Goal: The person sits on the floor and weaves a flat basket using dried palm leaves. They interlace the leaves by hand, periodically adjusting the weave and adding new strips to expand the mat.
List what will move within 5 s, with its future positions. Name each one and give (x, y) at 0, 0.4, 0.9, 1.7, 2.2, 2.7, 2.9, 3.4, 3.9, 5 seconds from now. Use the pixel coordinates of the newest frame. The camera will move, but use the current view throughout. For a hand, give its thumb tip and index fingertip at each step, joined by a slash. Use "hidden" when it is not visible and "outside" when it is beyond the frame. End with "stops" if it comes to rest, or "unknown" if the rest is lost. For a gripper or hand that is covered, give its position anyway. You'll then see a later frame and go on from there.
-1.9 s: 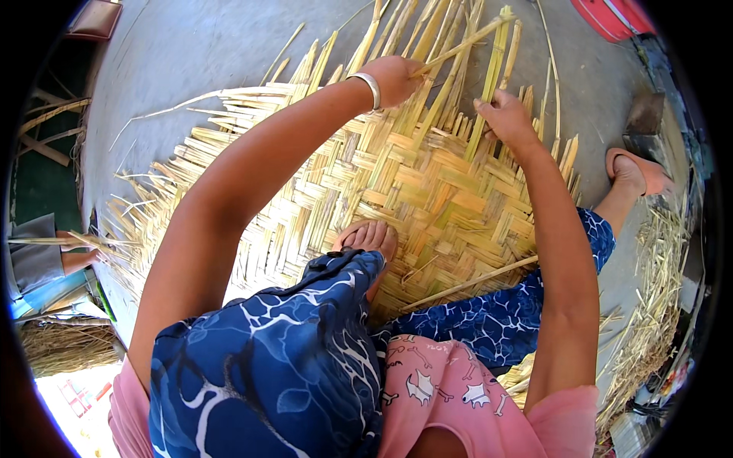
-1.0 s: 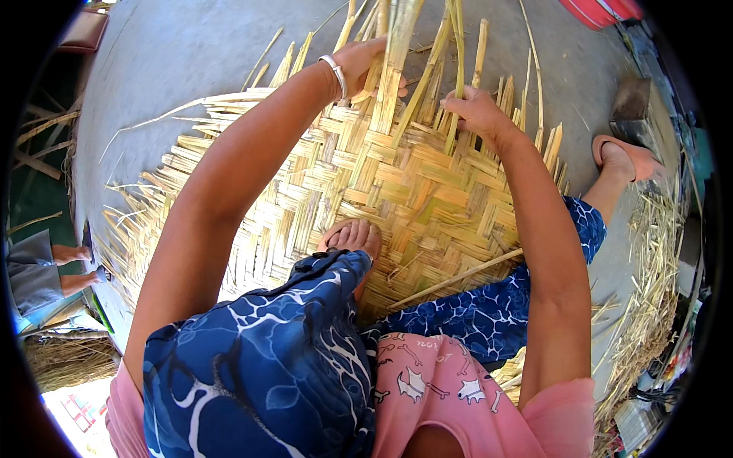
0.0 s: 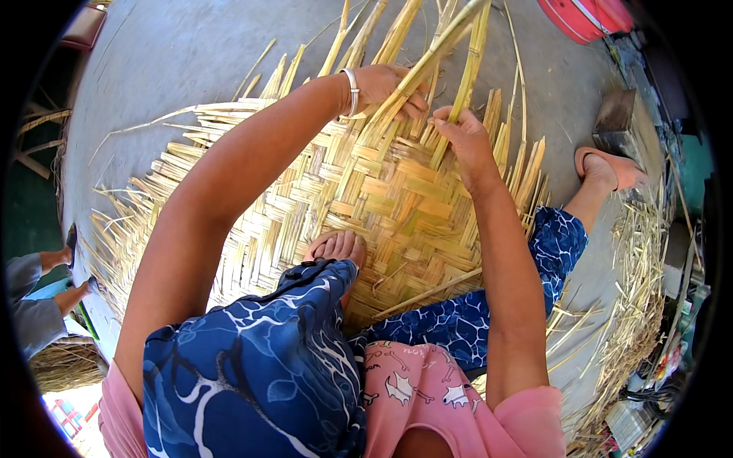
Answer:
pale tan palm strip: (403, 110) (436, 104) (433, 122) (423, 136) (419, 138) (418, 144) (420, 144) (416, 141) (413, 143) (429, 148)
greenish palm strip: (470, 73) (469, 72) (469, 73) (456, 100) stops
left hand: (421, 88)/(424, 92) (430, 109)/(427, 110) (420, 121)/(420, 115) (367, 77)/(366, 70) (389, 153)/(388, 118) (385, 152)/(393, 129) (397, 169)/(407, 141) (393, 176)/(404, 156) (383, 144)/(377, 137) (378, 103)/(370, 100)
right hand: (439, 120)/(436, 117) (437, 134)/(436, 123) (438, 140)/(438, 124) (463, 144)/(467, 135) (452, 143)/(464, 142) (448, 154)/(457, 151) (449, 154)/(457, 151) (453, 153)/(449, 141) (449, 166)/(445, 146) (364, 177)/(392, 136)

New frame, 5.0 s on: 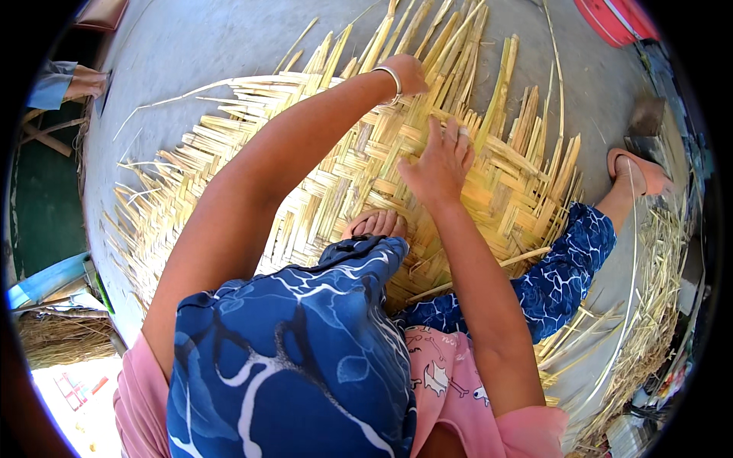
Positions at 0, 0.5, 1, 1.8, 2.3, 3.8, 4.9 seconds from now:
pale tan palm strip: (473, 133) (473, 133) (473, 133) (473, 133) (473, 133) (511, 151) hidden
left hand: (422, 87)/(413, 83) (409, 90)/(406, 83) (417, 84)/(407, 74) (421, 91)/(410, 76) (416, 92)/(413, 65) (495, 151)/(497, 139) (509, 143)/(498, 135)
right hand: (407, 158)/(436, 119) (432, 158)/(449, 126) (406, 161)/(438, 123) (401, 154)/(439, 117) (401, 154)/(437, 121) (538, 163)/(536, 159) (532, 120)/(533, 111)

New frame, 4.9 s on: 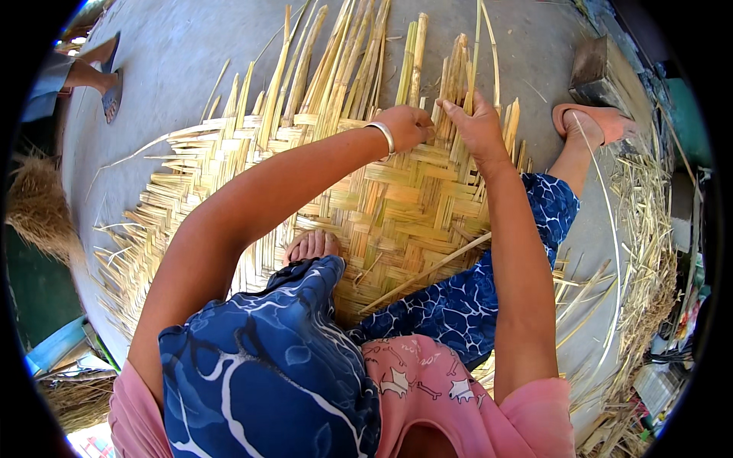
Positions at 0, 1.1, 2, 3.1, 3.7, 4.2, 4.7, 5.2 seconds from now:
long yellow palm strip: (426, 273) (426, 273) (426, 273) (396, 266) (370, 207) (364, 195) (370, 194) (386, 192)
left hand: (431, 132)/(421, 127) (429, 127)/(423, 128) (420, 167)/(417, 140) (386, 255)/(379, 252) (353, 238)/(359, 234) (346, 234)/(350, 227) (341, 229)/(346, 224) (334, 227)/(338, 223)
right hand: (446, 101)/(448, 92) (446, 104)/(451, 93) (454, 155)/(471, 137) (446, 254)/(447, 248) (495, 240)/(502, 219) (485, 233)/(485, 230) (454, 272)/(455, 266) (492, 320)/(506, 310)

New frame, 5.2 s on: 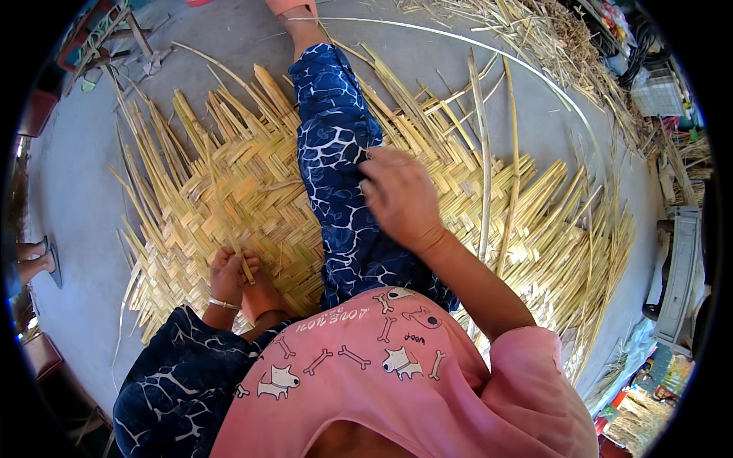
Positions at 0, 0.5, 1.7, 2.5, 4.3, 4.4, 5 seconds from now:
long yellow palm strip: (220, 200) (220, 209) (209, 151) (219, 194) (188, 116) (188, 108) (194, 105)
flat yellow palm strip: (459, 127) (459, 127) (228, 168) (217, 211) (187, 119) (187, 111) (194, 105)
left hand: (238, 254)/(239, 249) (237, 264)/(240, 258) (245, 194)/(254, 182) (247, 231)/(256, 233) (209, 197)/(208, 187) (202, 193)/(200, 181) (204, 193)/(204, 185)
right hand: (371, 189)/(368, 170) (425, 156)/(435, 140) (283, 205)/(276, 203) (233, 215)/(240, 218) (197, 156)/(203, 155) (195, 147)/(202, 146) (196, 137)/(203, 136)

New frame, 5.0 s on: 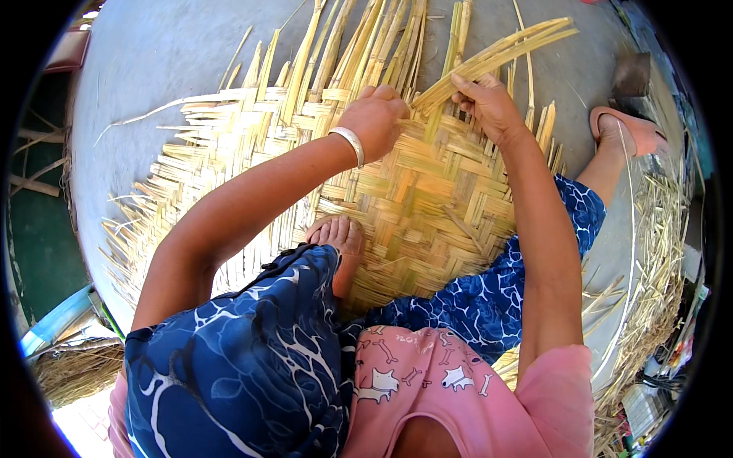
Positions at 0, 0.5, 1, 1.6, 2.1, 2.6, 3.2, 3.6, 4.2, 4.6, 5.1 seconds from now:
long yellow palm strip: (490, 55) (450, 54) (443, 56) (439, 56) (425, 67) (420, 55) (426, 52) stops
flat yellow palm strip: (497, 62) (458, 58) (451, 59) (448, 58) (437, 66) (434, 54) (441, 52) stops
left hand: (395, 125)/(402, 116) (396, 124)/(403, 116) (393, 127)/(401, 115) (387, 154)/(397, 143) (394, 127)/(397, 118) (394, 166)/(401, 125) (402, 165)/(404, 126) (405, 149)/(395, 103) (392, 154)/(384, 109) (375, 139)/(355, 92) (326, 126)/(301, 83)
right hand: (454, 77)/(454, 80) (425, 90)/(435, 95) (418, 98)/(434, 103) (421, 89)/(435, 96) (412, 103)/(430, 107) (417, 84)/(425, 87) (424, 91)/(437, 83) (431, 144)/(447, 118) (426, 162)/(445, 132) (430, 167)/(446, 137) (450, 173)/(468, 146)

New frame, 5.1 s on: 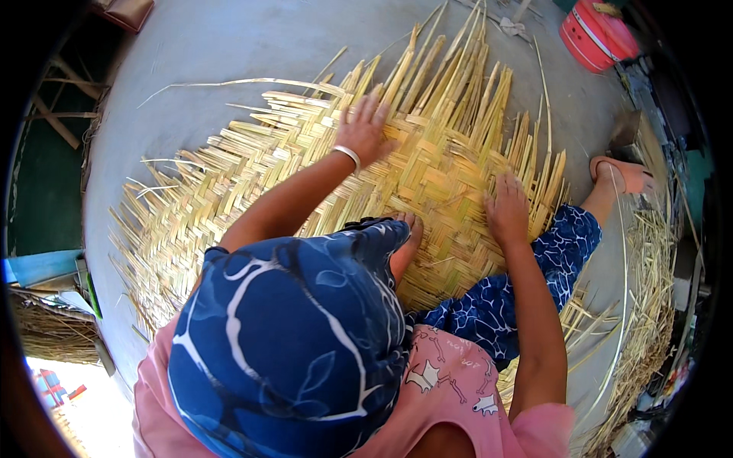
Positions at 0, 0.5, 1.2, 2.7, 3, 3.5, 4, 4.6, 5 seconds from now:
left hand: (398, 143)/(385, 104) (382, 137)/(365, 107) (395, 144)/(381, 108) (405, 157)/(410, 125) (401, 162)/(404, 152) (404, 165)/(408, 160) (408, 168)/(412, 161) (398, 204)/(410, 185) (380, 211)/(393, 198)
right hand: (487, 195)/(501, 176) (484, 186)/(502, 168) (475, 215)/(493, 196) (440, 197)/(459, 170) (413, 177)/(437, 150) (407, 169)/(436, 145) (410, 171)/(433, 148) (589, 218)/(599, 208) (608, 230)/(619, 223)

